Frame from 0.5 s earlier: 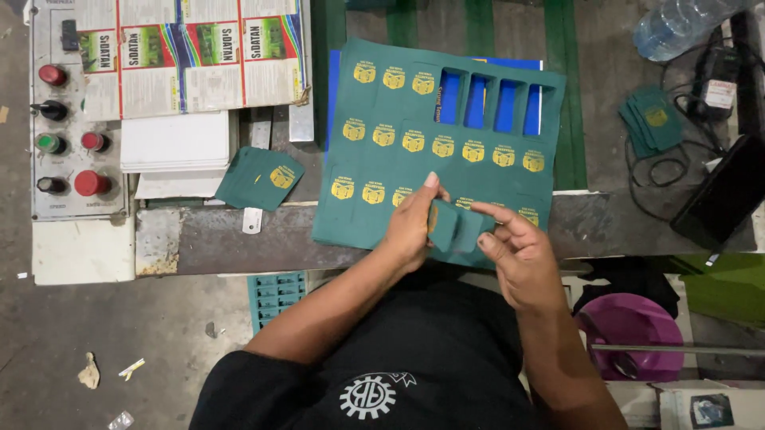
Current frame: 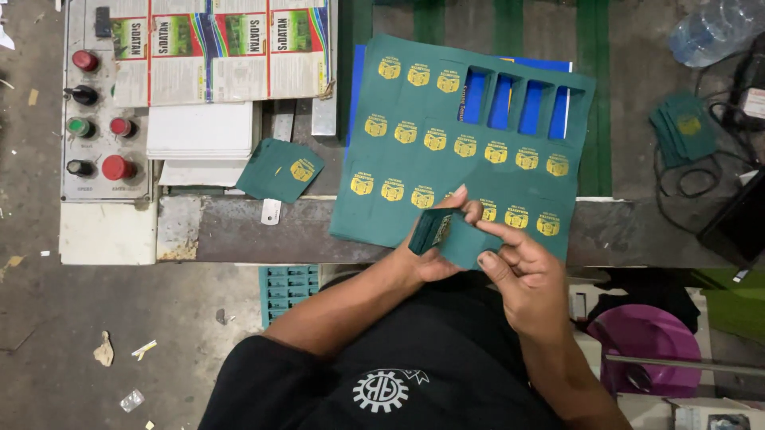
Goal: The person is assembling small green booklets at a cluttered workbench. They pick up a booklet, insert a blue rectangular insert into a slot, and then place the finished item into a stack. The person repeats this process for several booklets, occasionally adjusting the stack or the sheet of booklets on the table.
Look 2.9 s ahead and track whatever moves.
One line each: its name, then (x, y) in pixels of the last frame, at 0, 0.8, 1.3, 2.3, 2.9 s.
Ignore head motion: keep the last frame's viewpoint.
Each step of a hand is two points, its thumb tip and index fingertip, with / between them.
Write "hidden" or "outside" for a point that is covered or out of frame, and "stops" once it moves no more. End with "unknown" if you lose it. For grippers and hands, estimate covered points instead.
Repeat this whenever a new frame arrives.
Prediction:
stack of small green cards: (452, 236) (447, 238) (445, 238) (480, 202) (524, 168)
left hand: (459, 187)/(466, 220) (458, 188)/(465, 227) (459, 188)/(464, 226) (461, 210)/(470, 177) (462, 191)/(441, 134)
right hand: (483, 256)/(481, 225) (488, 253)/(479, 240) (492, 250)/(477, 239) (499, 217)/(498, 186) (548, 176)/(555, 152)

